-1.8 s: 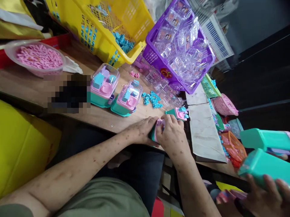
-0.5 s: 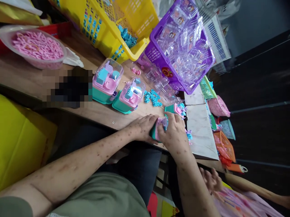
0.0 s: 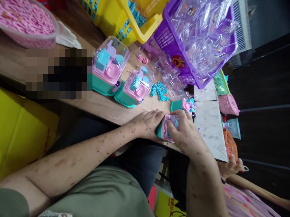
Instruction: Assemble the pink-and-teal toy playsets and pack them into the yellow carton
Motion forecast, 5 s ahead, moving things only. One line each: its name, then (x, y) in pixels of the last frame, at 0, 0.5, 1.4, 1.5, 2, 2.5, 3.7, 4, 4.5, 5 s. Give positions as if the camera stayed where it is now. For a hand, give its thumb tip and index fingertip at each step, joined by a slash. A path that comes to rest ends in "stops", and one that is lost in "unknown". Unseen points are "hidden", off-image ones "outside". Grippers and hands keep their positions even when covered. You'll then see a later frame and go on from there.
clear plastic lid: (172, 125) (171, 125) (171, 125) (174, 126) (177, 127) (176, 127) (200, 129) (192, 130) (181, 127) (179, 126)
left hand: (163, 142)/(167, 117) (162, 142)/(166, 118) (161, 142)/(165, 118) (161, 143)/(166, 117) (166, 131)/(170, 118) (166, 118)/(169, 118) (173, 145)/(180, 111) (169, 153)/(178, 112) (164, 146)/(171, 117) (164, 144)/(170, 119)
right hand: (168, 120)/(169, 114) (166, 120)/(168, 115) (167, 119)/(169, 114) (172, 119)/(172, 113) (172, 125)/(177, 111) (179, 122)/(177, 111) (193, 132)/(205, 112) (187, 129)/(193, 118) (184, 122)/(178, 115) (180, 122)/(177, 114)

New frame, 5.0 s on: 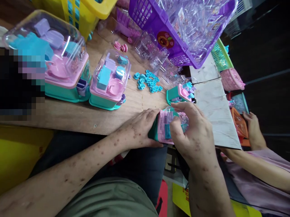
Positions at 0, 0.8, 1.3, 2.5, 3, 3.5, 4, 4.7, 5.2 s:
pink-and-teal toy playset: (164, 126) (165, 126) (168, 127) (162, 117) (160, 119) (158, 115) (149, 94) (135, 98) (134, 86)
clear plastic lid: (175, 123) (177, 124) (175, 124) (168, 114) (169, 116) (166, 112) (149, 87) (143, 82) (138, 77)
pink-and-teal toy playset: hidden hidden hidden (184, 111) (184, 111) (184, 111) (184, 111) (184, 111) (170, 120)
left hand: (162, 146)/(164, 115) (159, 137)/(165, 115) (160, 121)/(162, 113) (164, 137)/(157, 99) (153, 132)/(155, 106) (147, 127)/(152, 109) (140, 123)/(150, 114) (144, 95)/(143, 86) (164, 131)/(181, 105)
right hand: (175, 118)/(169, 108) (177, 121)/(171, 111) (173, 123)/(169, 111) (176, 114)/(167, 107) (175, 109)/(166, 107) (176, 107)/(165, 107) (172, 79)/(152, 80) (197, 133)/(198, 122) (183, 130)/(185, 119)

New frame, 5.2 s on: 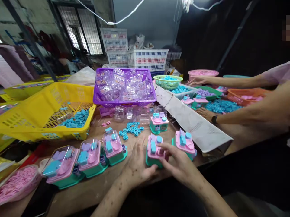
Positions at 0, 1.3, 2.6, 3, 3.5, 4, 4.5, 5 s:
pink-and-teal toy playset: (156, 151) (160, 156) (157, 152) (158, 151) (159, 152) (155, 153) (156, 152) (152, 157)
clear plastic lid: hidden (134, 115) (147, 146) (146, 150) (147, 150) (148, 152) (151, 152) (152, 152)
left hand: (154, 166)/(146, 139) (164, 174)/(150, 142) (161, 171)/(146, 142) (162, 171)/(146, 141) (162, 171)/(147, 143) (160, 170)/(147, 144) (163, 172)/(147, 143) (141, 147)/(146, 145)
right hand: (161, 157)/(156, 146) (131, 122)/(132, 108) (140, 146)/(140, 135) (144, 145)/(139, 138) (144, 149)/(139, 140) (143, 149)/(138, 141) (147, 148)/(144, 140) (144, 144)/(147, 132)

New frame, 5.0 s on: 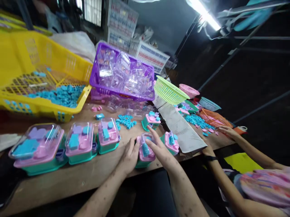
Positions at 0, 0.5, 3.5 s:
pink-and-teal toy playset: (145, 151) (145, 151) (130, 156)
clear plastic lid: (147, 146) (146, 146) (131, 152)
bunch of small blue plastic parts: (126, 122) (126, 122) (170, 78)
left hand: (137, 140)/(140, 139) (137, 140)/(137, 138) (106, 175)/(105, 184)
right hand: (145, 138)/(145, 127) (149, 139)/(146, 130) (163, 77)/(163, 79)

